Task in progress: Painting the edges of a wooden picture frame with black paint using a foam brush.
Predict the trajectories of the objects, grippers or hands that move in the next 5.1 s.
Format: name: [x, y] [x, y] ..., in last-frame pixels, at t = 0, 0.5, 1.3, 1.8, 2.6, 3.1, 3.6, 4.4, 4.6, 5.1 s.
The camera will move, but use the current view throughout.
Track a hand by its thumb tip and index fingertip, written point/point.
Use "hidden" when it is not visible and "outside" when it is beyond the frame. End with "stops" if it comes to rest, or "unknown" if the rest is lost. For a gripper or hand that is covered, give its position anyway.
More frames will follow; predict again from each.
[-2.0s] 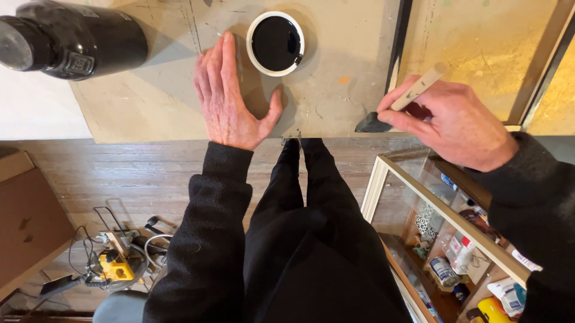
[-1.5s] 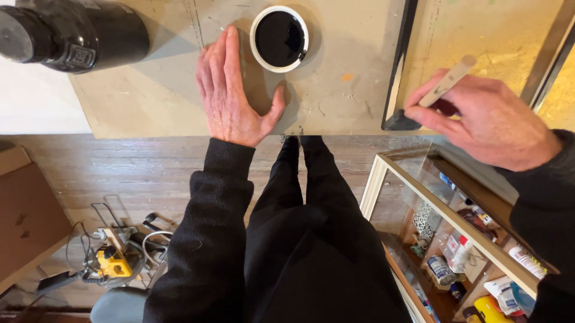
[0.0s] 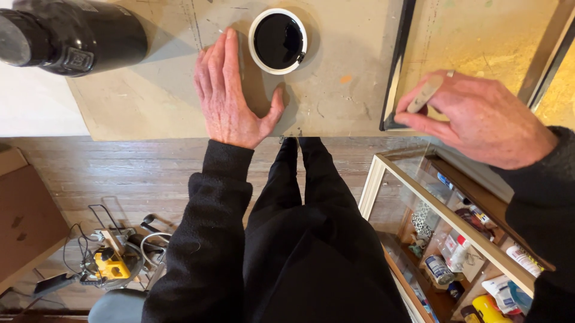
foam brush with wooden handle: [414, 104] [415, 105] [429, 90] [419, 105] [424, 88] [449, 56] [434, 118] outside outside outside
right hand: [405, 124]/[409, 110] [408, 126]/[412, 110] [414, 113]/[421, 100] [411, 122]/[417, 105] [408, 110]/[415, 94] [425, 75]/[431, 63] [421, 133]/[419, 113] [444, 0]/outside [457, 3]/outside outside

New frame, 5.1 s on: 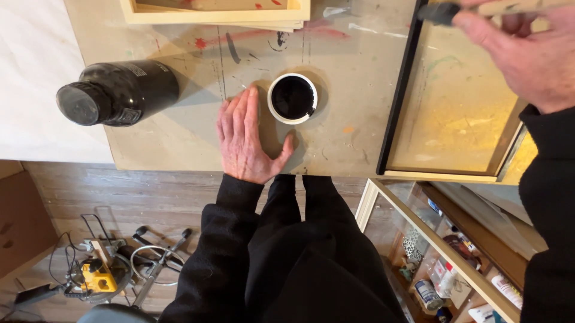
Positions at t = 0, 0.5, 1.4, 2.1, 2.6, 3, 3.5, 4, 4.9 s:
foam brush with wooden handle: [490, 9] [471, 64] [435, 214] [418, 213] [432, 213] [418, 210] [431, 210] [425, 207] [408, 210]
left hand: [292, 136]/[252, 90] [288, 138]/[250, 94] [279, 138]/[245, 88] stops
right hand: [468, 42]/[466, 45] [461, 86]/[451, 63] [427, 202]/[424, 204] [409, 193]/[414, 196] [418, 192]/[422, 197] [409, 193]/[414, 195] [417, 190]/[422, 194] [414, 192]/[419, 192] [407, 194]/[424, 190]

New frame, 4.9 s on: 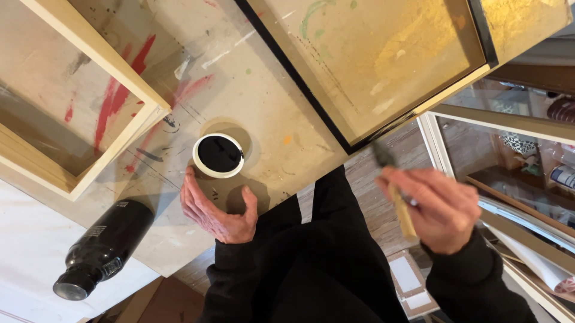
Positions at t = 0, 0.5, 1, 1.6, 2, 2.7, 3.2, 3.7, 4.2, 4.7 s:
foam brush with wooden handle: [396, 192] [401, 181] [413, 172] [395, 182] [428, 176] [405, 191] [444, 165] [429, 165] [447, 153] [503, 125]
right hand: [390, 174]/[400, 164] [397, 170]/[405, 160] [405, 164]/[415, 153] [393, 177]/[401, 164] [407, 167]/[422, 154] [380, 181]/[395, 168] [426, 152]/[436, 144] [429, 153]/[442, 138] [456, 141]/[466, 127] [488, 114]/[509, 98]

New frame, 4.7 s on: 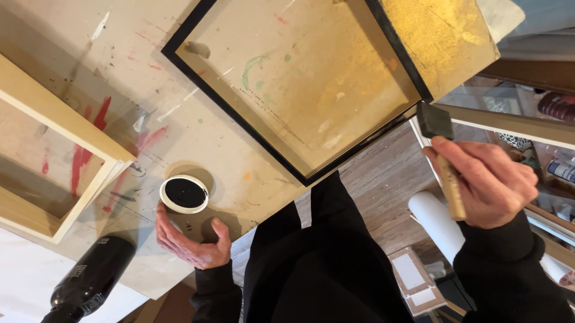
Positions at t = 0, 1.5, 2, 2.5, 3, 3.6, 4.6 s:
foam brush with wooden handle: [444, 161] [446, 161] [410, 190] [442, 173] [420, 175] [384, 205] [426, 174]
right hand: [432, 150]/[446, 137] [434, 150]/[445, 138] [413, 172]/[422, 160] [417, 169]/[423, 157] [414, 160]/[419, 150] [377, 198]/[377, 184] [411, 165]/[418, 155]

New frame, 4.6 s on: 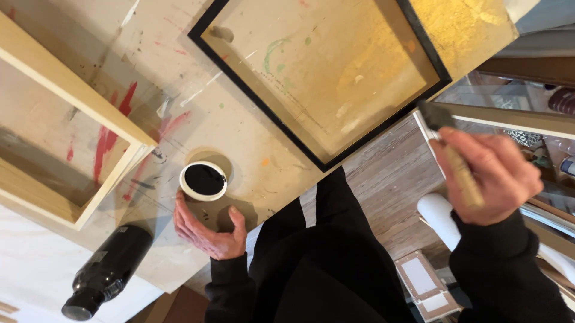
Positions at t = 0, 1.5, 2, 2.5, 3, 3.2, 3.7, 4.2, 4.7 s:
foam brush with wooden handle: [451, 154] [384, 187] [369, 195] [344, 216] [372, 202] [348, 212] [372, 203] [306, 191] [292, 165]
left hand: [232, 204]/[176, 197] [229, 202]/[174, 198] [231, 201]/[173, 197] [231, 201]/[173, 196] [231, 201]/[174, 196] [230, 201]/[173, 197] [231, 202]/[173, 198] [233, 210]/[179, 198] [227, 214]/[197, 200]
right hand: [434, 147]/[442, 135] [367, 185]/[375, 174] [362, 186]/[369, 173] [344, 204]/[347, 193] [351, 202]/[354, 190] [346, 198]/[349, 186] [353, 199]/[357, 190] [317, 205]/[298, 187] [306, 179]/[310, 166]

